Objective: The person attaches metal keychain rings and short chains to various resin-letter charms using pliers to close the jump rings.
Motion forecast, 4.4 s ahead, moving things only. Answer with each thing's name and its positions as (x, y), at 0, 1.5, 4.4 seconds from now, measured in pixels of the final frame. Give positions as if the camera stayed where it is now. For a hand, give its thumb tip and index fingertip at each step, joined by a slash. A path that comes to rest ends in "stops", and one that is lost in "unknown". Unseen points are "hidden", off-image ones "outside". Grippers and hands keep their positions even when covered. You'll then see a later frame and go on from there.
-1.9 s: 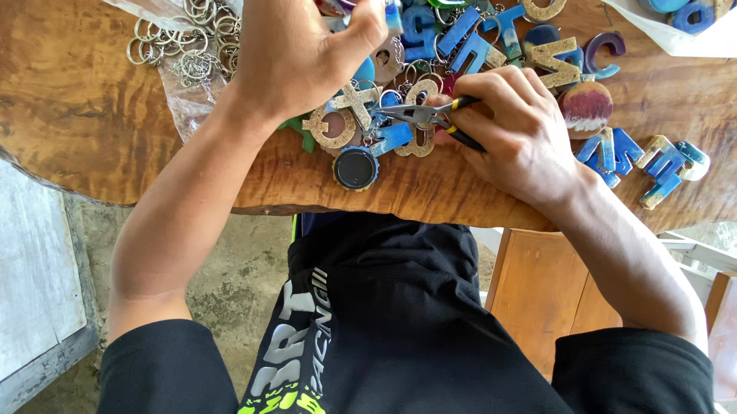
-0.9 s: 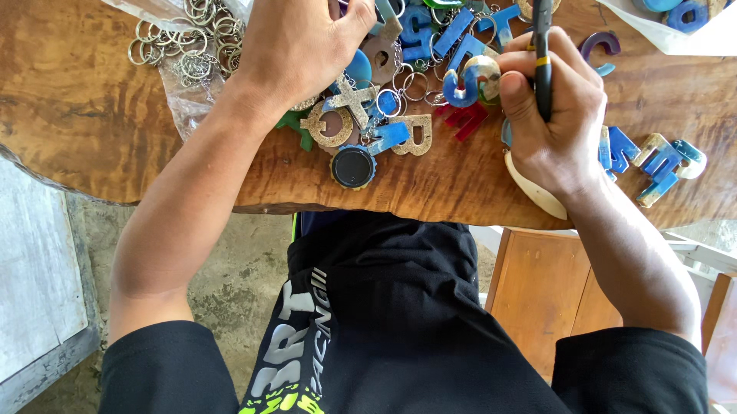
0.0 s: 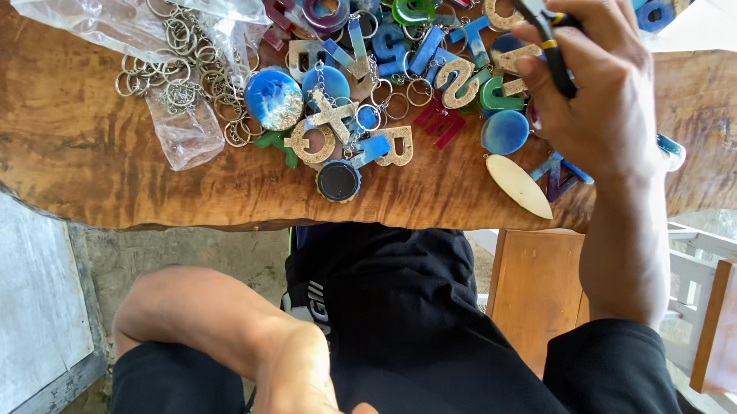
needle-nose pliers with black and yellow handles: (545, 30) (552, 19) (423, 178)
gold and blue resin letter O: (501, 13) (501, 13) (418, 193)
left hand: (364, 376)/(347, 387) (223, 77)/(229, 75) unknown
right hand: (525, 50)/(521, 31) (487, 67)/(549, 56) (430, 213)/(446, 188)

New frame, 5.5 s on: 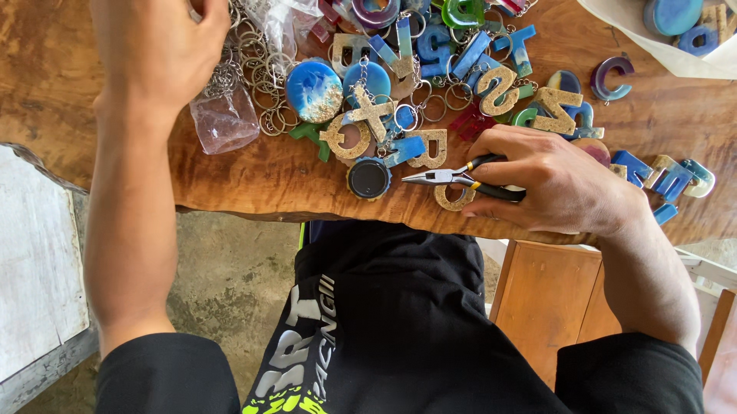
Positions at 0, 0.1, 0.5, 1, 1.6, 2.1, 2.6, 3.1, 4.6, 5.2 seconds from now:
needle-nose pliers with black and yellow handles: (458, 177) (460, 174) (513, 110) (469, 64) (471, 81) (477, 72) (486, 60) stops
metal key ring with short chain: hidden hidden (308, 44) (450, 113) (437, 125) (396, 106) hidden hidden hidden hidden
right hand: (462, 213)/(481, 191) (463, 210)/(484, 190) (471, 161)/(473, 119) (421, 146)/(422, 105) (424, 151)/(427, 123) (426, 131)/(431, 116) (431, 111)/(439, 103) stops

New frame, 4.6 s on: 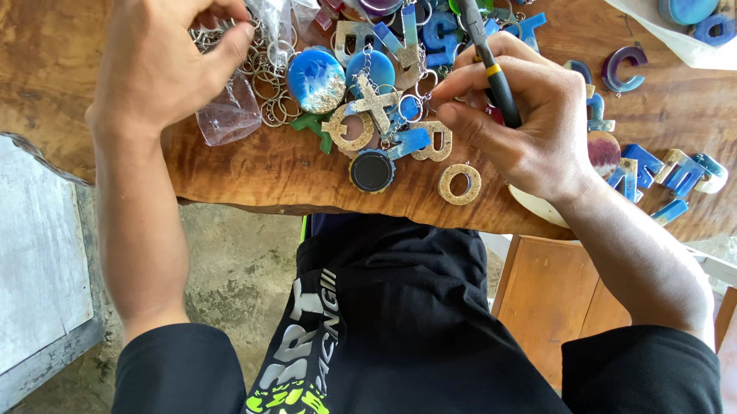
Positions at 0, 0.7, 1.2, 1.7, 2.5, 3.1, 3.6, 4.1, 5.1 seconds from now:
needle-nose pliers with black and yellow handles: (484, 48) (486, 51) (482, 50) (480, 49) (456, 73) (485, 60) (487, 65) (443, 85) (449, 94)
metal key ring with short chain: hidden (242, 25) (241, 26) (240, 27) (441, 112) (412, 108) (431, 111) (414, 108) (386, 87)
left hand: (245, 22)/(242, 18) (219, 21)/(226, 25) unknown
right hand: (434, 109)/(438, 98) (435, 105)/(439, 97) (434, 107)/(438, 96) (430, 106)/(435, 94) (418, 132)/(425, 115) (428, 115)/(437, 111) (424, 114)/(438, 111) (429, 102)/(440, 108) (470, 81)/(490, 104)

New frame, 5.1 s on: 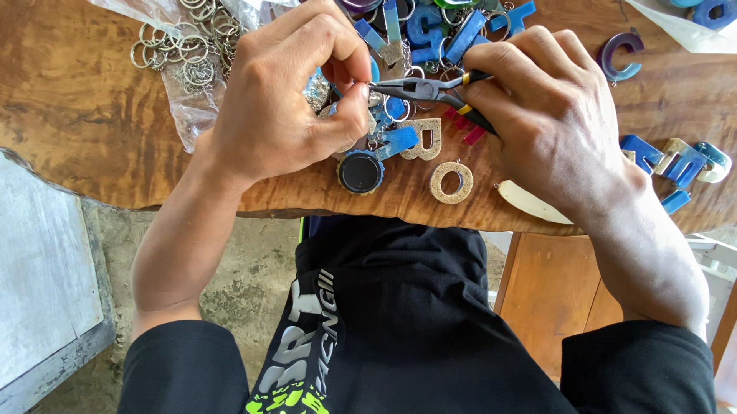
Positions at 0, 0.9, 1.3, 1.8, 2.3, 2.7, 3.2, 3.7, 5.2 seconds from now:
right hand: (457, 77)/(478, 100) (453, 83)/(474, 87) (492, 72)/(480, 98) (451, 64)/(479, 87) (455, 54)/(481, 80) (446, 66)/(479, 87) (453, 64)/(462, 67) (454, 60)/(462, 62) (447, 60)/(472, 76)

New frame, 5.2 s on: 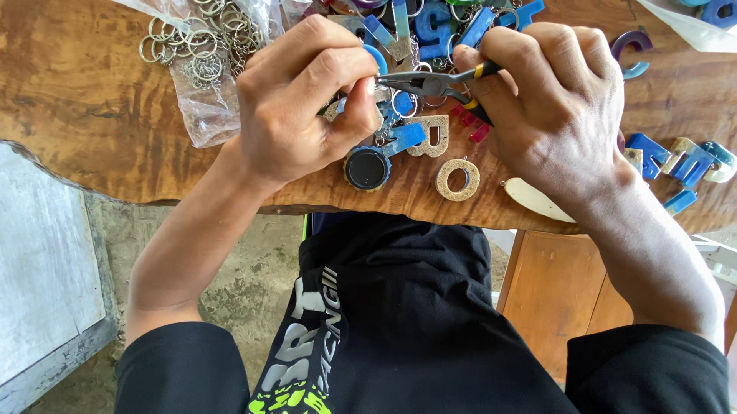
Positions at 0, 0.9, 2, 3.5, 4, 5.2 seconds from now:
needle-nose pliers with black and yellow handles: (443, 84) (513, 27) (477, 59) (462, 70) (468, 53) (446, 66)
gold and blue resin letter O: (458, 179) (463, 180) (361, 15) (363, 40) (395, 65) (395, 92)
metal key ring with short chain: (377, 79) (441, 25) (411, 68) (398, 84) (417, 74) (386, 54)
left hand: (362, 65)/(374, 70) (451, 210)/(443, 176) (311, 6)/(364, 18) (323, 7)/(356, 48) (372, 43)/(375, 26) (368, 43)/(380, 50)
right hand: (457, 56)/(481, 73) (562, 33)/(532, 23) (509, 31)/(502, 37) (489, 46)/(482, 52) (489, 27)/(495, 42) (457, 53)/(456, 31)

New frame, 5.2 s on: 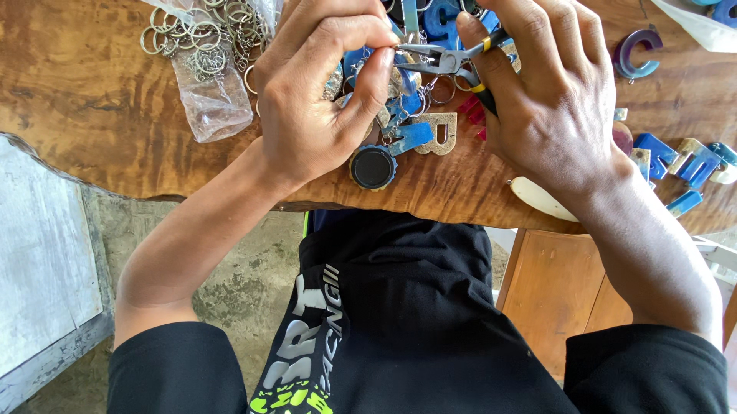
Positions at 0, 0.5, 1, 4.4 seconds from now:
needle-nose pliers with black and yellow handles: (455, 62) (450, 64) (447, 74) (445, 143)
gold and blue resin letter O: (403, 87) (407, 87) (409, 91) (432, 93)
metal key ring with short chain: (395, 48) (392, 54) (388, 54) (431, 56)
purple and teal resin letter C: (637, 54) (637, 54) (637, 54) (455, 177)
left hand: (379, 37)/(390, 45) (384, 48)/(392, 49) (388, 57)/(391, 61) unknown
right hand: (466, 49)/(465, 26) (445, 58)/(461, 36) (454, 85)/(489, 95) (453, 168)/(463, 156)

